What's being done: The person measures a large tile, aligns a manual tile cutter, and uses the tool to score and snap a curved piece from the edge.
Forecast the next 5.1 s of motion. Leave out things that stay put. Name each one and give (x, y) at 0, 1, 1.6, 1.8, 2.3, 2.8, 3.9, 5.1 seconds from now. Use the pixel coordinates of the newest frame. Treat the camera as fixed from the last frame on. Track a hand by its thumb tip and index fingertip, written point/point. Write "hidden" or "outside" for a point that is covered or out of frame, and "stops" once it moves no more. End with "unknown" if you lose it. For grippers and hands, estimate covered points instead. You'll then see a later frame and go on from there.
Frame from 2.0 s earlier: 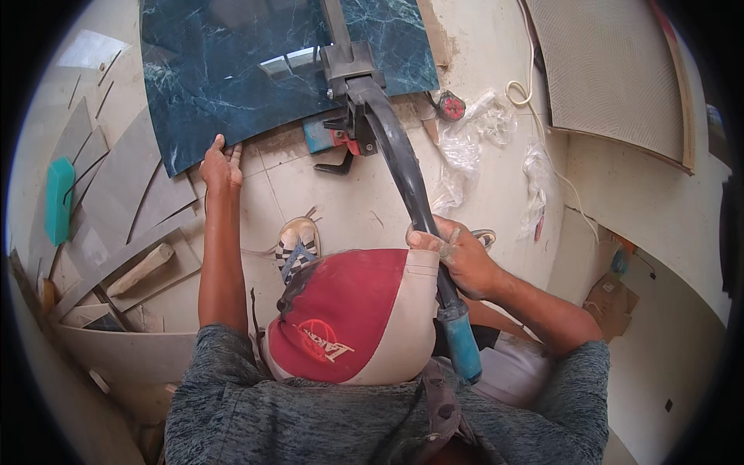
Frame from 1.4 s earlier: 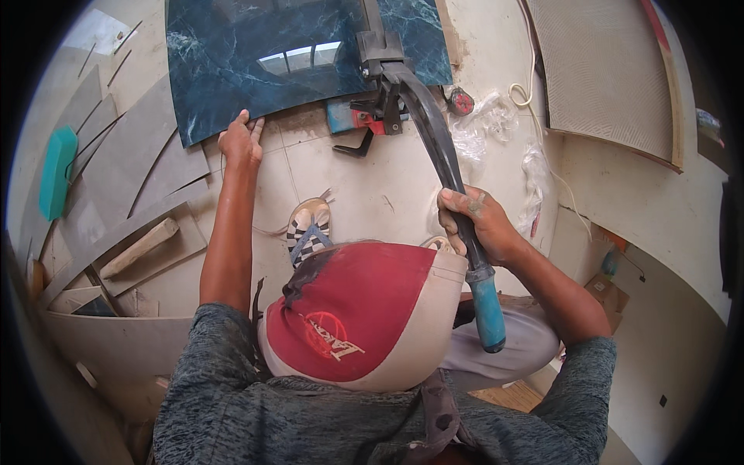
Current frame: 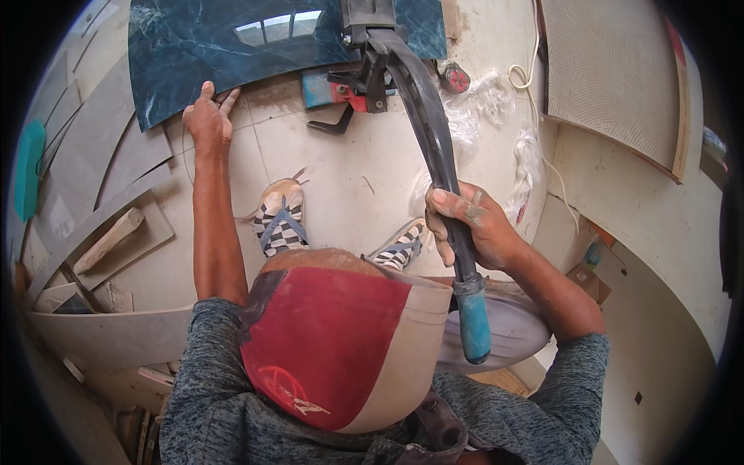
large blue marbled tile: (279, 29) (278, 32) (274, 34) (272, 17) outside outside outside outside
black tile cutter handle with teal grip: (439, 163) (439, 154) (438, 154) (434, 157) (420, 137) (411, 135) (365, 155) (365, 155)
left hand: (210, 84)/(211, 82) (211, 85)/(206, 91) (210, 85)/(207, 90) (208, 87)/(205, 91) (211, 85)/(208, 90) (233, 83)/(238, 92) (410, 166)/(398, 177) (597, 60)/(581, 63)
right hand: (436, 188)/(442, 215) (436, 186)/(444, 214) (435, 187)/(442, 215) (431, 190)/(437, 214) (418, 185)/(420, 204) (404, 194)/(402, 205) (549, 308)/(535, 291) (595, 79)/(591, 80)

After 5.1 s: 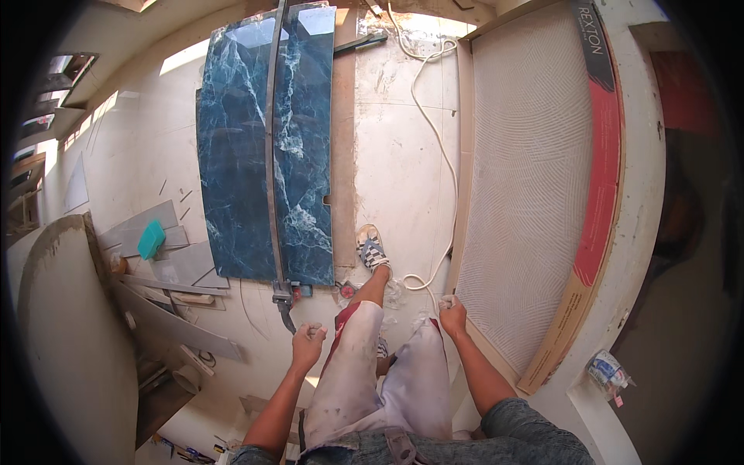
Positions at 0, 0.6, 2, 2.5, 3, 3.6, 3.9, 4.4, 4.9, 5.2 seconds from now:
large blue marbled tile: (265, 145) (265, 145) (287, 121) (285, 124) (288, 122) (297, 118) stops
left hand: (323, 329)/(320, 328) (313, 217)/(308, 218) (266, 18)/(263, 22) (265, 17)/(261, 23) (266, 20)/(264, 23) (271, 14)/(268, 20) stops
right hand: (441, 302)/(445, 300) (449, 154)/(454, 153) (333, 18)/(331, 23) (334, 16)/(332, 23) (336, 17)/(334, 23) (346, 16)/(344, 24) (349, 15)/(347, 23) (354, 17)/(355, 25) (351, 13)/(351, 24) (347, 11)/(346, 21)

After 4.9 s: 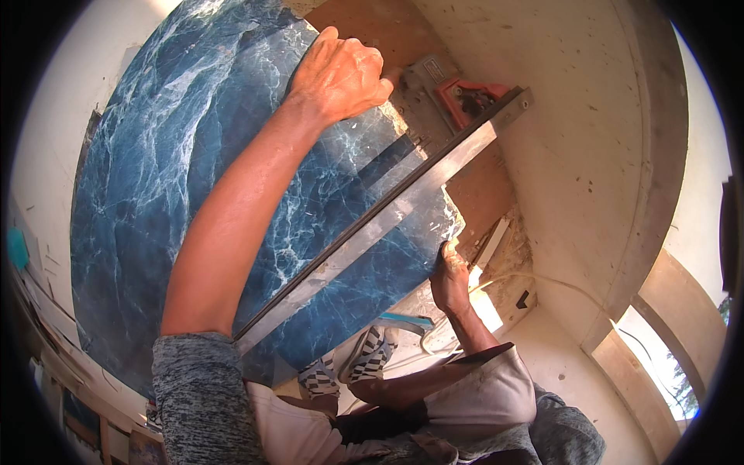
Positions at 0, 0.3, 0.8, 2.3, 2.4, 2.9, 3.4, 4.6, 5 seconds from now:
large blue marbled tile: (246, 200) (245, 200) (259, 203) (296, 231) (296, 230) (188, 206) stops
left hand: (376, 76)/(351, 78) (375, 76)/(350, 77) (372, 72)/(349, 70) (349, 56)/(326, 50) (350, 56)/(328, 48) (242, 160)/(230, 131) outside outside outside
right hand: (450, 244)/(429, 239) (452, 245)/(431, 244) (446, 240)/(427, 234) (432, 231)/(412, 230) (432, 231)/(413, 228) (453, 273)/(446, 265) outside outside outside

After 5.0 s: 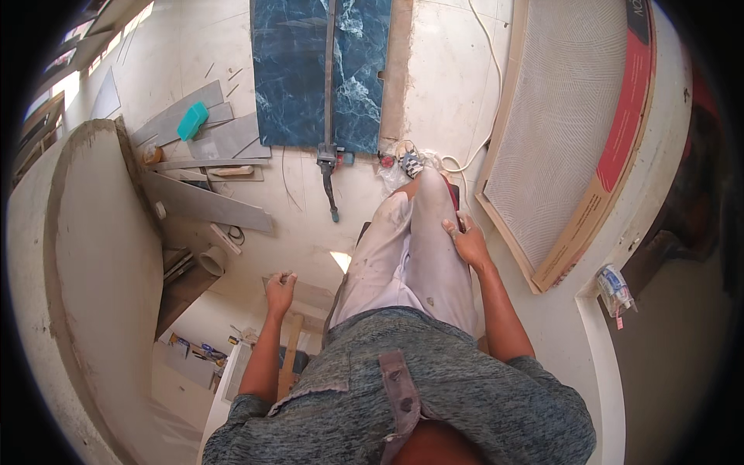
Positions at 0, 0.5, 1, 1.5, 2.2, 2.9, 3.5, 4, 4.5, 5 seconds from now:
left hand: (293, 276)/(290, 274) (292, 270)/(289, 267) (262, 262)/(260, 258) (263, 231)/(263, 218) (305, 181)/(306, 177) (326, 129)/(327, 119) (330, 128)/(332, 122) (331, 137)/(333, 131) (330, 146)/(332, 141) (329, 149)/(330, 142)
right hand: (446, 223)/(462, 213) (443, 255)/(443, 254) (380, 269)/(381, 269) (341, 218)/(353, 212) (323, 213)/(327, 216) (316, 205)/(320, 203) (317, 208)/(323, 202) (316, 221)/(326, 215) (316, 223)/(321, 223) (320, 218)/(324, 220)

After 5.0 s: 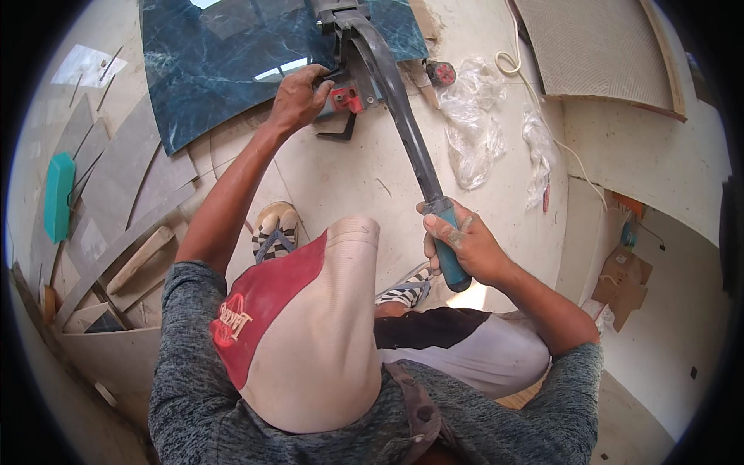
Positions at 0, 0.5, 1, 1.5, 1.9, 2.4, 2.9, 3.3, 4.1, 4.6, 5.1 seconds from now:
black tile cutter handle with teal grip: (407, 128) (398, 135) (389, 140) (381, 144) (381, 136) outside hidden hidden hidden hidden hidden
left hand: (331, 80)/(327, 70) (328, 79)/(322, 78) (325, 87)/(320, 86) (322, 93)/(316, 94) (327, 94)/(321, 93) (124, 18)/(122, 20) (130, 15)/(113, 27) (131, 17)/(113, 27) unknown
right hand: (426, 215)/(428, 224) (413, 227)/(417, 235) (416, 236)/(412, 238) (408, 239)/(407, 239) (413, 248)/(412, 246) outside unknown

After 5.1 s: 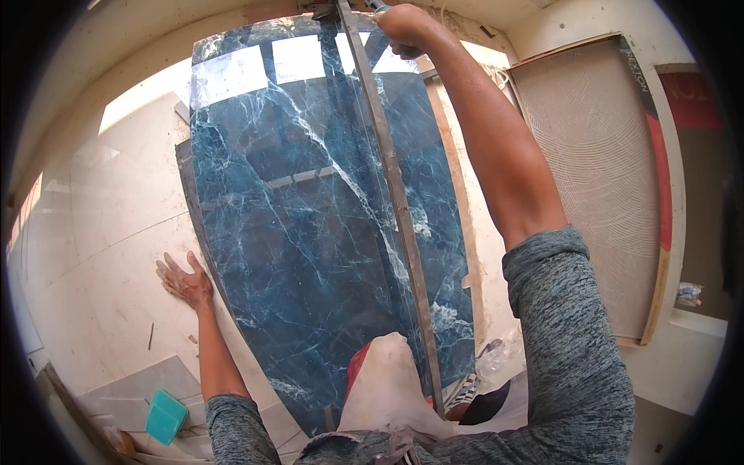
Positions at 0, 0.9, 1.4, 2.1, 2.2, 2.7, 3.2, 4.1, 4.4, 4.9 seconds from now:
black tile cutter handle with teal grip: (374, 6) outside (362, 7) (371, 3) outside (401, 16) (364, 5) (387, 14) (398, 14) outside
right hand: (404, 46)/(399, 39) (383, 20)/(391, 41) (378, 30)/(382, 45) (375, 20)/(389, 42) (386, 14)/(394, 37) (394, 35)/(402, 45) (369, 19)/(376, 38) (385, 19)/(393, 44) (388, 18)/(401, 42) outside/(392, 16)

